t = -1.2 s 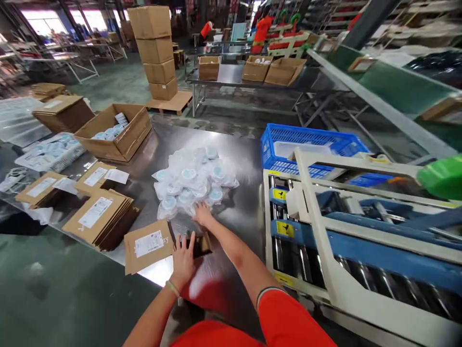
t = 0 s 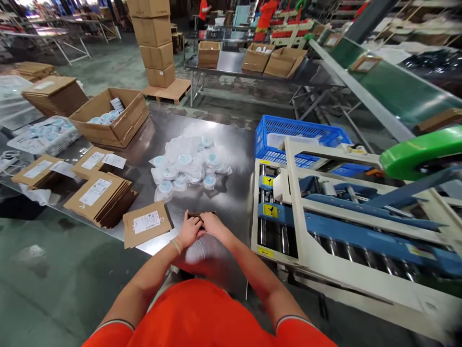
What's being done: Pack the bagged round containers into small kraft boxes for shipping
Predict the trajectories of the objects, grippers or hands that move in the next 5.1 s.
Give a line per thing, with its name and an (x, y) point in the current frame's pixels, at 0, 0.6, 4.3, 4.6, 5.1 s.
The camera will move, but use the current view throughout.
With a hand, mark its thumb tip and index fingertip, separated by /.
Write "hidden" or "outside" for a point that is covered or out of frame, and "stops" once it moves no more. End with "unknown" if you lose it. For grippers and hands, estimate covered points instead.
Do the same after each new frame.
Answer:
small kraft box: (147, 223) (147, 223) (221, 228) (218, 233) (213, 227)
left hand: (206, 230)/(203, 225) (193, 223)/(194, 217) (222, 219)/(224, 212) (211, 234)/(210, 228) (219, 229)/(208, 217)

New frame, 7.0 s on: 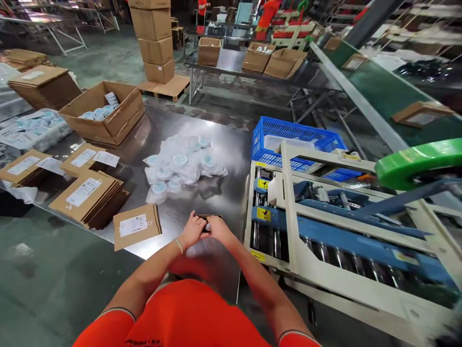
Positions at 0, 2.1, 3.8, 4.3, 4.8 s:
small kraft box: (207, 227) (266, 195) hidden hidden hidden
small kraft box: (136, 226) (136, 226) (144, 234) (205, 231) (220, 235)
left hand: (212, 234)/(208, 226) (266, 211)/(266, 190) (142, 227)/(126, 214) unknown
right hand: (212, 223)/(209, 222) (225, 233)/(227, 229) unknown

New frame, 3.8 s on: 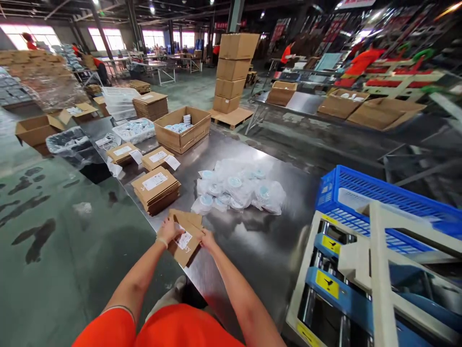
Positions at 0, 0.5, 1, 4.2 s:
small kraft box: (185, 238) (245, 266) (264, 279) (246, 264)

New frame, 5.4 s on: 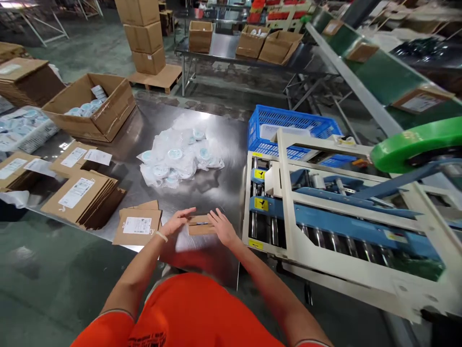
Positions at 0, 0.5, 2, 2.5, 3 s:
small kraft box: (201, 225) (216, 199) hidden hidden hidden
small kraft box: (137, 226) (137, 226) (173, 207) (203, 228) (212, 234)
left hand: (196, 223)/(198, 211) (210, 209)/(208, 191) (155, 217)/(149, 206) (199, 220)/(194, 228) (225, 216)/(222, 202)
right hand: (209, 226)/(204, 214) (224, 218)/(227, 216) (187, 207)/(188, 207) (214, 233)/(212, 223) unknown

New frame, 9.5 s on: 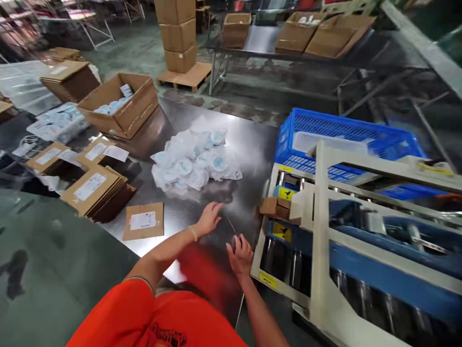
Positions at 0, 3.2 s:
small kraft box: (144, 221) (181, 223)
right hand: (228, 242)/(230, 235) (194, 247)/(184, 242)

